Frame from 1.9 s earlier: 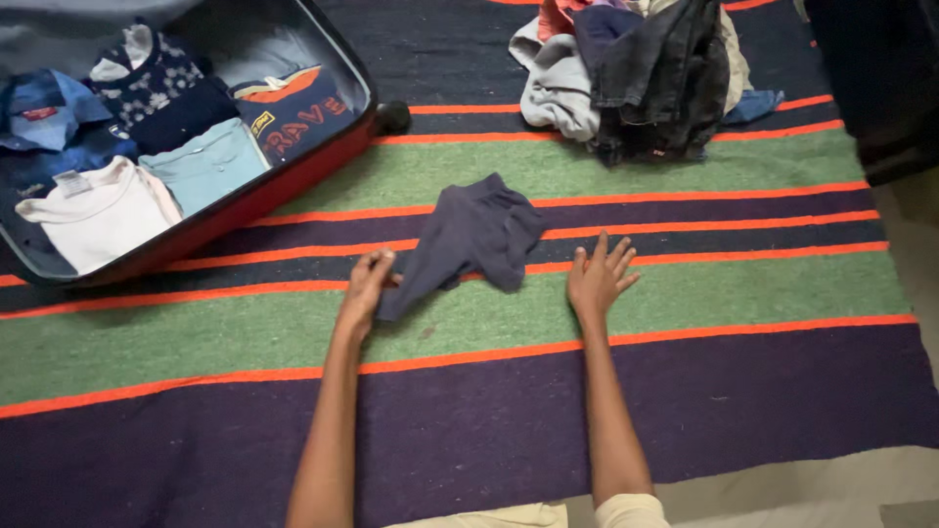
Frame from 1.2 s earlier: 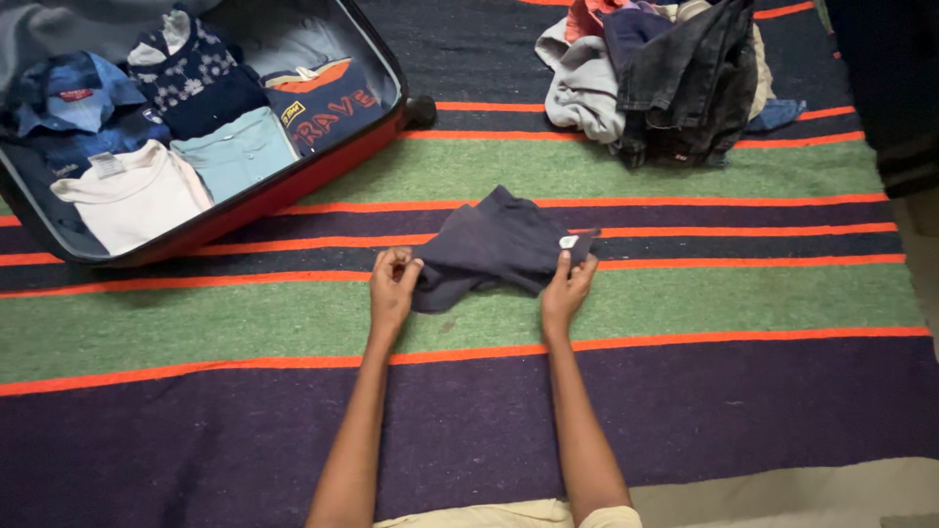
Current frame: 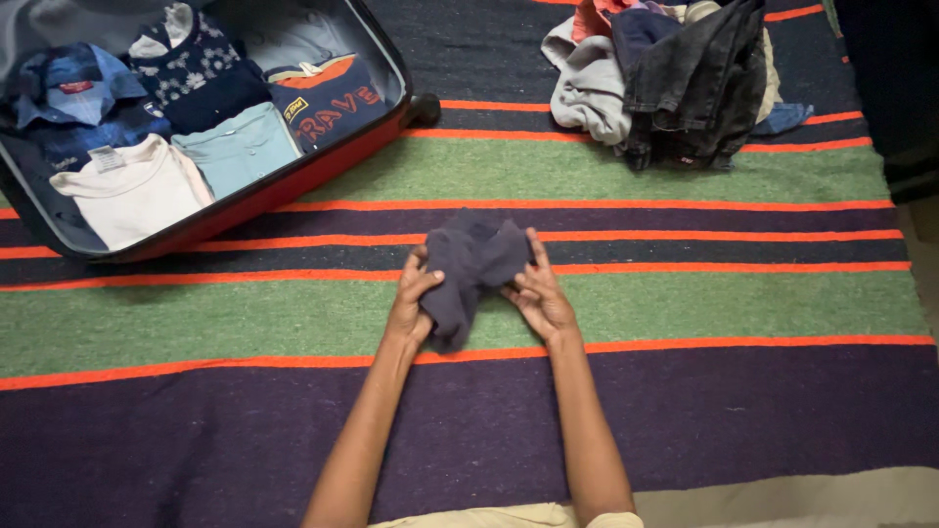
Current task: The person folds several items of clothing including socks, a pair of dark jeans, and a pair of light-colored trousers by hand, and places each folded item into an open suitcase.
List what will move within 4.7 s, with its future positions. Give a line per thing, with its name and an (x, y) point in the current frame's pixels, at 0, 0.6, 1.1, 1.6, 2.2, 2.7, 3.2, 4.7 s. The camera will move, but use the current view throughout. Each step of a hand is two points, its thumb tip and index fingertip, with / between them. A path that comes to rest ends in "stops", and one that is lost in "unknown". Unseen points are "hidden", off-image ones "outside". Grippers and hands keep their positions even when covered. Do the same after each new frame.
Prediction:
small dark purple garment: (472, 267) (438, 269) (451, 271) (457, 271) (476, 275) (461, 256) (432, 253) (428, 242)
left hand: (440, 275)/(430, 245) (383, 247)/(388, 238) (416, 263)/(408, 228) (411, 251)/(408, 228) (424, 259)/(413, 249) (407, 251)/(392, 231) (374, 245)/(366, 232) (368, 271)/(377, 246)
right hand: (516, 282)/(533, 229) (484, 283)/(511, 233) (499, 269)/(531, 226) (510, 264)/(511, 256) (523, 258)/(529, 249) (507, 220)/(526, 197) (450, 307)/(458, 282) (468, 286)/(467, 272)

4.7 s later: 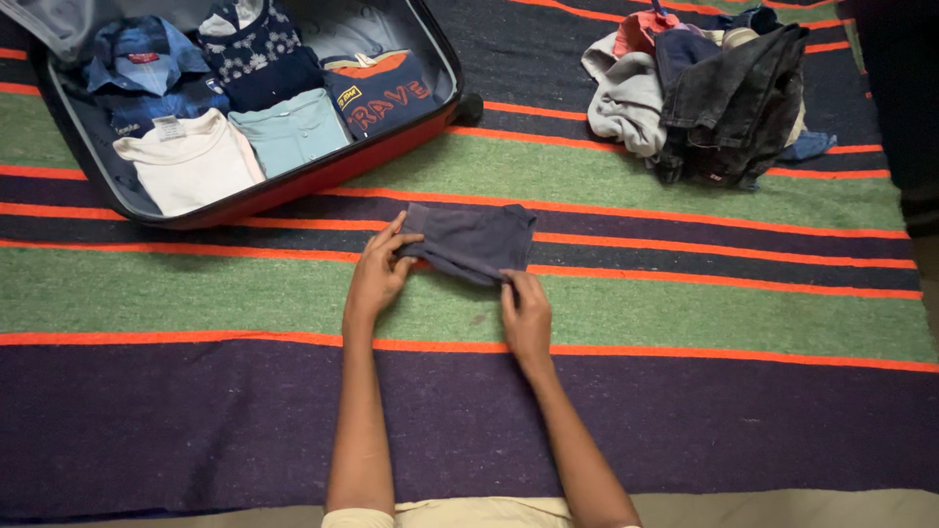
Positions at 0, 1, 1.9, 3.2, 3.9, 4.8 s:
small dark purple garment: (469, 241) (520, 195) (502, 247) (498, 254) stops
left hand: (409, 265)/(419, 241) (453, 224)/(455, 211) (493, 258)/(492, 218) (505, 270)/(496, 231) (491, 257)/(489, 237) (481, 250)/(483, 235)
right hand: (505, 287)/(505, 273) (581, 245)/(586, 232) (477, 240)/(496, 210) (529, 254)/(523, 239) (516, 252)/(514, 238) (485, 252)/(488, 224)

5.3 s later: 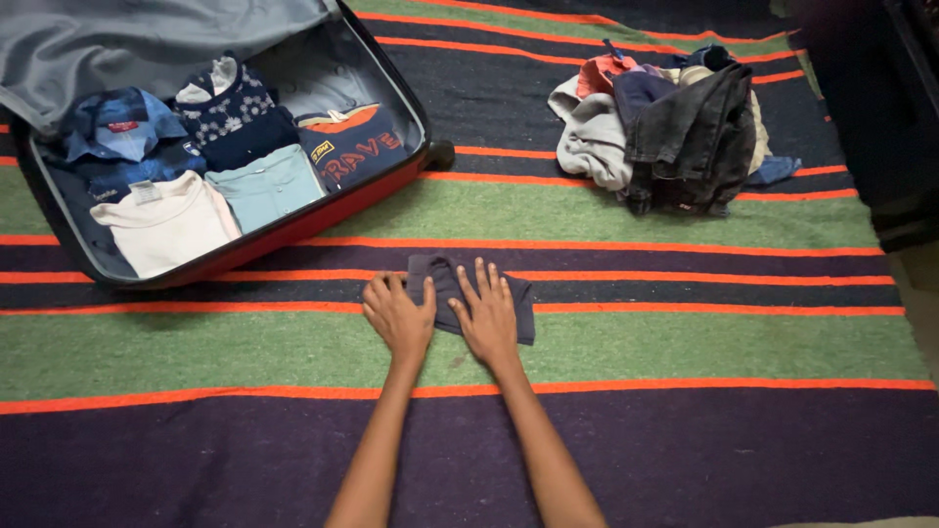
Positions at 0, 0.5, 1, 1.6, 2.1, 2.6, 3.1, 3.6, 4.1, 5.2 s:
small dark purple garment: (467, 296) (476, 293) (503, 293) (499, 293) (482, 267) (418, 136) (342, 90) (331, 106) stops
open red suitcase: (225, 154) (225, 154) (225, 154) (225, 154) (231, 158) (217, 179) (218, 176) (214, 170) stops
left hand: (429, 281)/(402, 278) (470, 301)/(455, 277) (498, 334)/(506, 302) (481, 314)/(479, 296) (349, 210)/(335, 209) (354, 251)/(330, 248) (356, 256)/(340, 239) (350, 252)/(336, 235) (355, 253)/(341, 236) (363, 240)/(336, 222)
right hand: (450, 301)/(461, 266) (514, 276)/(496, 255) (523, 278)/(531, 257) (499, 300)/(528, 306) (493, 276)/(508, 254) (433, 137)/(428, 122) (358, 82)/(361, 79) (351, 97)/(345, 93) (351, 112)/(322, 77) (396, 201)/(390, 176)

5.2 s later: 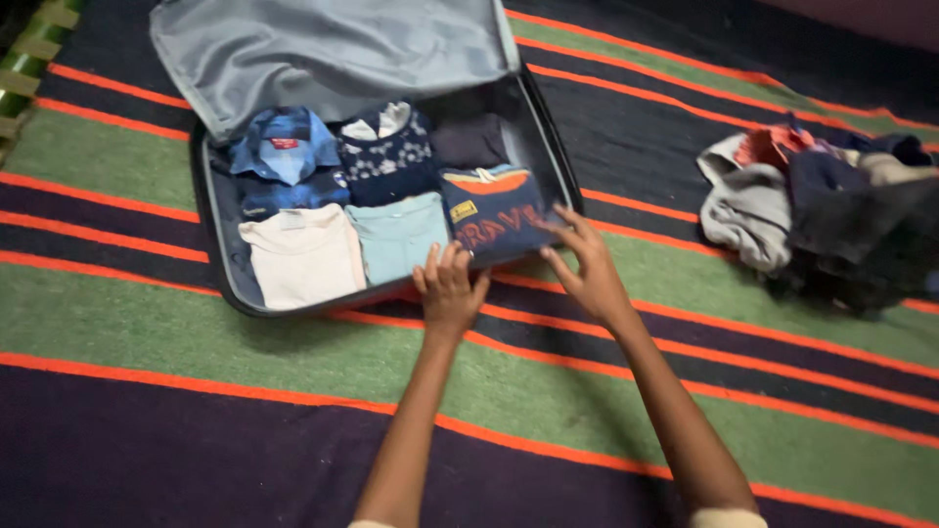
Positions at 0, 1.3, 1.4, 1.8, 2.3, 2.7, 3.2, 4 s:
dark gray jeans: (869, 246) (869, 246) (869, 246) (859, 235) (685, 286) (617, 267) (660, 349) (727, 376)
open red suitcase: (381, 194) (353, 186) stops
left hand: (486, 275)/(466, 255) (806, 324)/(806, 280) (820, 320)/(812, 280) (809, 312)/(793, 289) (598, 303)/(585, 290) (516, 321)/(517, 320) (624, 423)/(619, 395) (628, 449)/(670, 420)
right hand: (545, 252)/(542, 226) (738, 384)/(762, 356) (741, 386)/(766, 358) (745, 387)/(766, 359) (788, 386)/(810, 383) (751, 382)/(771, 376) (707, 354)/(680, 336) (807, 396)/(797, 374)

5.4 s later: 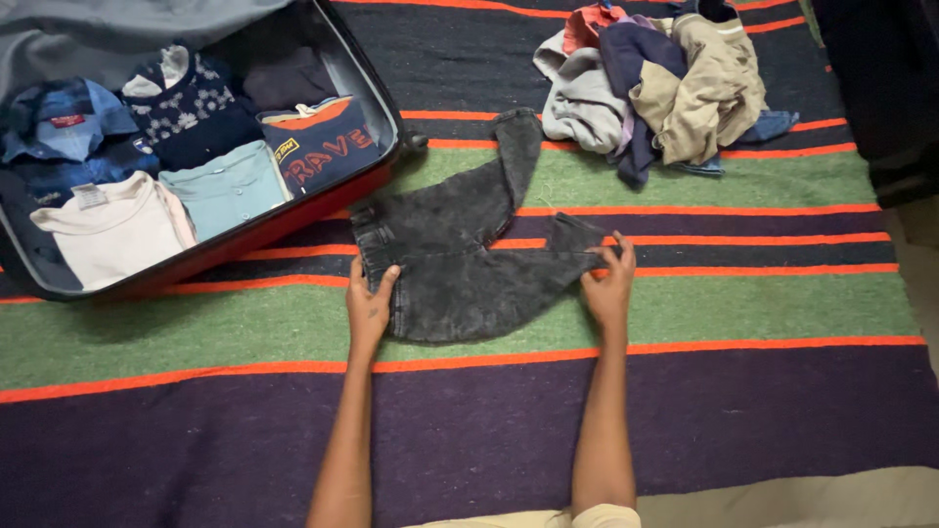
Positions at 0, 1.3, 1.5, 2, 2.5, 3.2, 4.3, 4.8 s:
left hand: (396, 267)/(377, 250) (380, 267)/(365, 254) (414, 265)/(413, 247) (477, 296)/(456, 250) (480, 296)/(452, 249) (441, 284)/(413, 243) (440, 285)/(410, 245) (372, 224)/(344, 212)
right hand: (587, 267)/(593, 253) (610, 268)/(616, 262) (566, 262)/(570, 253) (479, 295)/(498, 255) (591, 270)/(630, 251) (533, 273)/(565, 244) (579, 206)/(601, 190) (537, 172)/(524, 137)

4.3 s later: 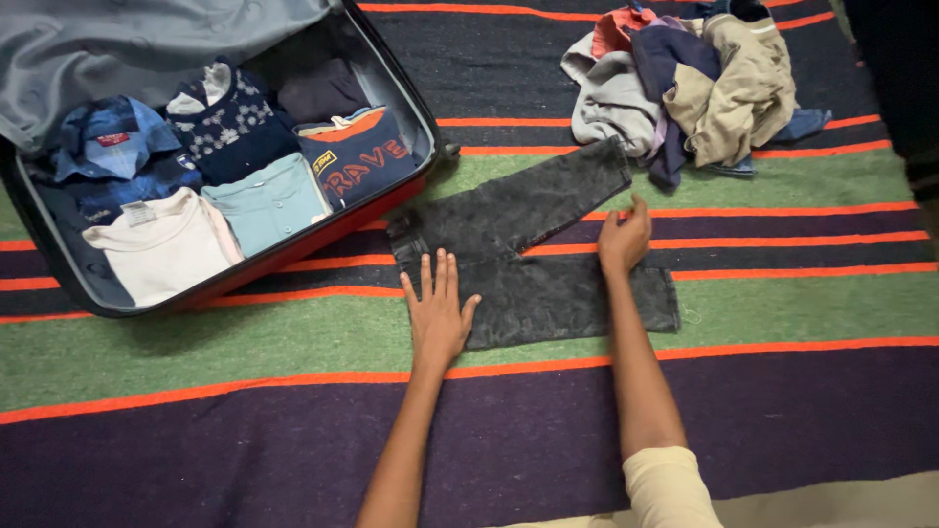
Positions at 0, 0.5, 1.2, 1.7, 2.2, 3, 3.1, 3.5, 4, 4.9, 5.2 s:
dark gray jeans: (506, 261) (508, 258) (549, 289) (550, 301) (546, 300) (552, 252) stops
left hand: (479, 295)/(448, 255) (409, 234)/(379, 223) (421, 308)/(430, 290) (416, 360)/(435, 345) (450, 302)/(420, 290) (539, 255)/(531, 214) (541, 266)/(529, 221) (540, 268)/(530, 224) (540, 266)/(530, 222) (534, 268)/(530, 226) (539, 266)/(538, 225)
right hand: (613, 211)/(635, 194) (567, 176)/(554, 142) (672, 268)/(670, 253) (658, 327)/(652, 311) (646, 286)/(677, 283) (545, 239)/(558, 211) (540, 246)/(556, 213) (551, 216)/(555, 211) (518, 216)/(523, 203) (651, 229)/(684, 221) (654, 259)/(684, 268)

